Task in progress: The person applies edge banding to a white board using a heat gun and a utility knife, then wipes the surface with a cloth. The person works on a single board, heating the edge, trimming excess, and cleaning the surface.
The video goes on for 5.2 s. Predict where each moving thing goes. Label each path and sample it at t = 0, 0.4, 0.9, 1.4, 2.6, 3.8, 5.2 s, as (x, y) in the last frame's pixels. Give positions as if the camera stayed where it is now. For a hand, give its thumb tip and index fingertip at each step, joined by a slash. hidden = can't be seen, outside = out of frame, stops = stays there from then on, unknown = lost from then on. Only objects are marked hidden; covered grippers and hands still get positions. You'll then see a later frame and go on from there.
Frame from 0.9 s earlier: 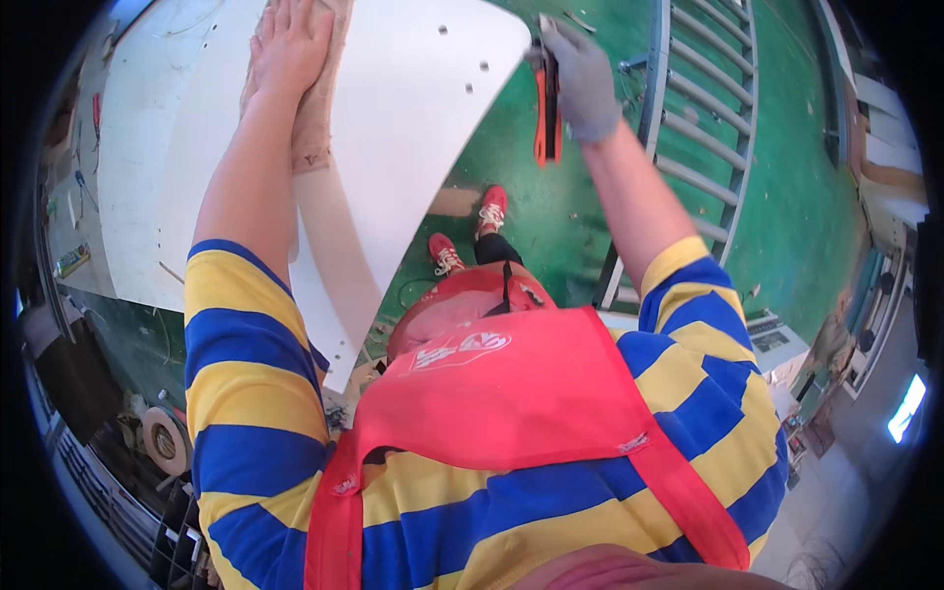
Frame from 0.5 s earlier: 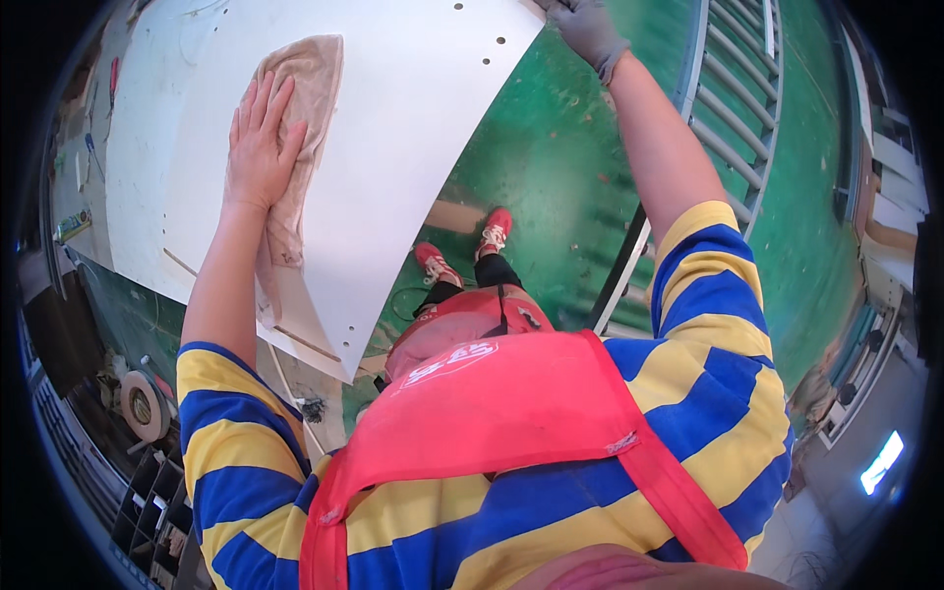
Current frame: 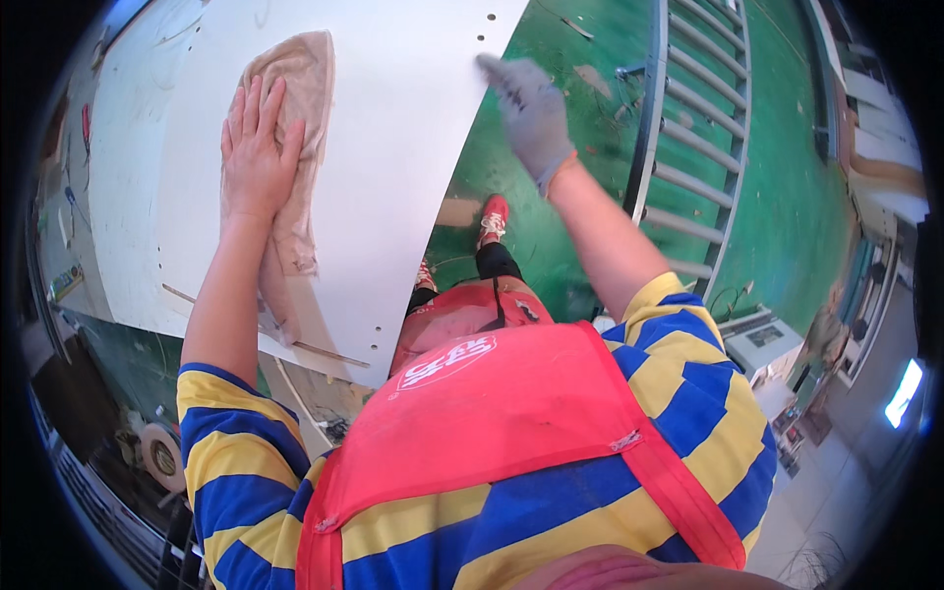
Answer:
white board with drilled holes and groove: (332, 155) (313, 202) (304, 251) (314, 271) (266, 218) (312, 125) (275, 98)
beige wiping cloth: (298, 170) (289, 215) (271, 269) (270, 282) (365, 311) (336, 230) (407, 40)
orange utility knife: (494, 91) (457, 212) (421, 347) (439, 401) (477, 418) (584, 133) outside
left hand: (298, 123)/(281, 80) (293, 156)/(279, 113) (270, 203)/(249, 163) (269, 205)/(248, 167) (393, 315)/(391, 293) (308, 188)/(282, 163) (492, 8)/outside
right hand: (499, 88)/(482, 63) (495, 127)/(478, 105) (417, 327)/(394, 314) (402, 385)/(375, 373) (485, 418)/(487, 392) (582, 146)/(585, 118) outside

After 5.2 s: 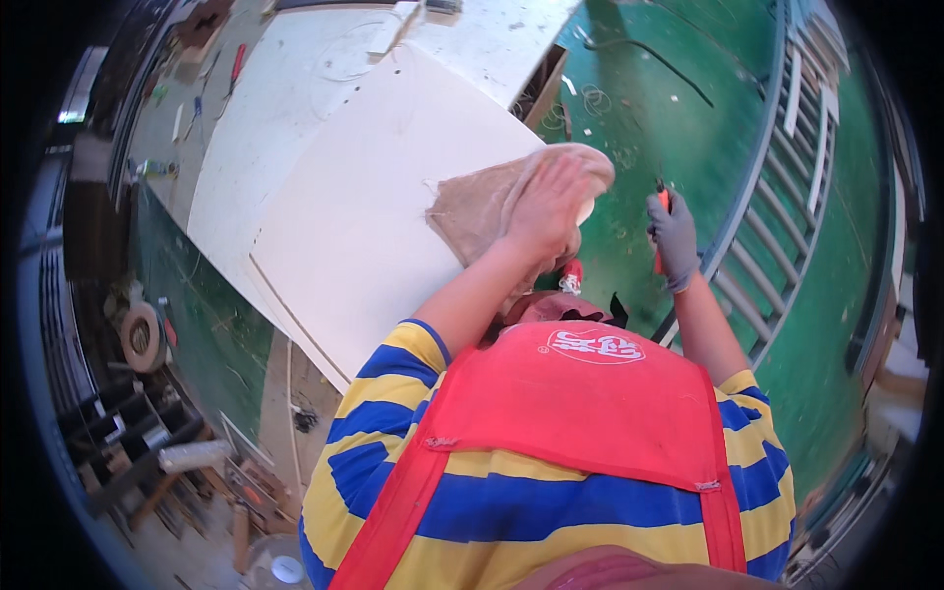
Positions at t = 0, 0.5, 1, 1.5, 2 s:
white board with drilled holes and groove: (395, 206) (399, 206) (420, 254) (272, 138) (367, 48)
beige wiping cloth: (501, 204) (391, 359) (302, 496) (267, 325) (290, 269)
orange utility knife: (662, 214) (589, 169) (738, 65) outside outside
left hand: (572, 205)/(583, 177) (356, 382)/(339, 382) (243, 486)/(226, 466) (211, 346)/(218, 327) (235, 246)/(256, 226)
right hand: (652, 199)/(651, 192) (578, 176)/(571, 155) (709, 55)/(653, 50) outside outside

